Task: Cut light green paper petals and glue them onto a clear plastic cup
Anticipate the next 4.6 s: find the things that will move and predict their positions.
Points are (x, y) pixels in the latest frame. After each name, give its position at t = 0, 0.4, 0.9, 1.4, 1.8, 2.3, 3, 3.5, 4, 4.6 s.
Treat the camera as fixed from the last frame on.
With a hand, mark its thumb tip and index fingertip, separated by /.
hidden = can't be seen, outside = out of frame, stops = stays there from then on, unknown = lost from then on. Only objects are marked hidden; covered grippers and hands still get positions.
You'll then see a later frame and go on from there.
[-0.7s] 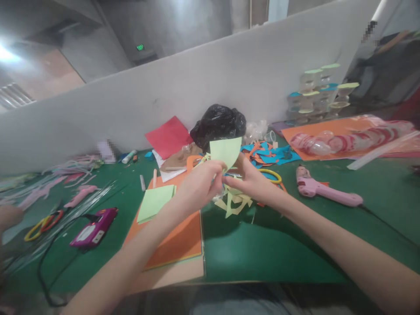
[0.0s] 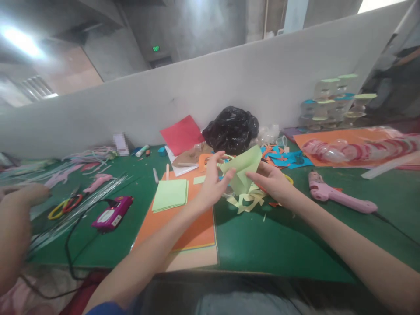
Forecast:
light green paper square: (242, 166) (247, 174) (249, 169) (245, 168) (247, 170) (248, 172) (246, 171) (248, 175) (252, 180) (254, 181)
left hand: (234, 168)/(226, 156) (239, 181)/(244, 171) (245, 175)/(236, 181) (239, 175)/(242, 173) (244, 176)/(240, 178) (241, 177)/(242, 178) (239, 176)/(239, 175) (240, 178)/(241, 179) (244, 181)/(245, 185) (246, 183)/(248, 185)
right hand: (245, 173)/(240, 165) (239, 177)/(238, 168) (242, 173)/(242, 169) (245, 169)/(248, 173) (245, 170)/(252, 174) (245, 171)/(253, 174) (244, 171)/(244, 171) (247, 166)/(248, 170) (247, 171)/(249, 177) (255, 160)/(250, 167)

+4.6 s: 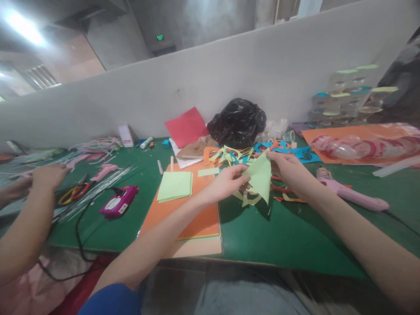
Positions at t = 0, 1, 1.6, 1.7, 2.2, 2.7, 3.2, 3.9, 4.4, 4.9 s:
light green paper square: (261, 175) (260, 202) (246, 178) (245, 177) (242, 174) (236, 166) (241, 170) (244, 167) (242, 165) (245, 167)
left hand: (253, 176)/(254, 179) (255, 172)/(251, 175) (235, 154)/(234, 159) (234, 153)/(233, 158) (238, 156)/(233, 163) (235, 154)/(231, 156) (239, 159)/(237, 158) (247, 164)/(247, 166) (252, 167)/(244, 172) (254, 173)/(251, 179)
right hand: (263, 153)/(256, 161) (246, 179)/(254, 190) (246, 172)/(259, 184) (246, 172)/(259, 183) (247, 172)/(258, 183) (248, 173)/(256, 191) (251, 174)/(244, 169) (247, 170)/(253, 172) (245, 171)/(254, 174) (248, 168)/(251, 171)

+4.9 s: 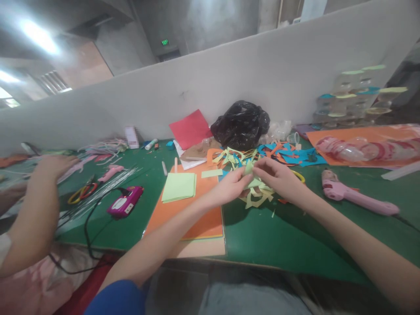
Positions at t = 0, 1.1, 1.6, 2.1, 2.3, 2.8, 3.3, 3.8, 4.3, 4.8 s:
left hand: (257, 174)/(255, 181) (253, 169)/(249, 181) (246, 163)/(239, 175) (247, 164)/(241, 175) (247, 164)/(241, 175) (248, 166)/(239, 174) (249, 164)/(239, 173) (246, 162)/(239, 173) (247, 162)/(240, 173) (244, 163)/(235, 174)
right hand: (251, 169)/(255, 173) (251, 170)/(256, 171) (251, 173)/(255, 174) (250, 175)/(254, 176) (249, 173)/(254, 178) (245, 174)/(255, 174) (246, 174)/(252, 179) (247, 173)/(255, 180) stops

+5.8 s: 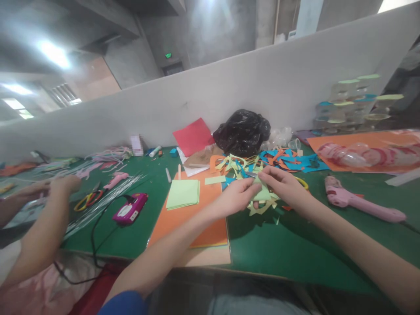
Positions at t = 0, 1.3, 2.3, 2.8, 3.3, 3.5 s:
light green paper square: (258, 180) (250, 172) (251, 168) (254, 165) (236, 156) (233, 158)
left hand: (262, 185)/(259, 196) (258, 177)/(250, 177) (251, 178)/(246, 185) (254, 177)/(239, 186) (238, 165)/(233, 171) (232, 163)/(226, 171)
right hand: (257, 173)/(266, 184) (252, 181)/(265, 193) (255, 175)/(266, 187) (256, 173)/(267, 185) (277, 176)/(278, 174) (276, 184)/(281, 184)

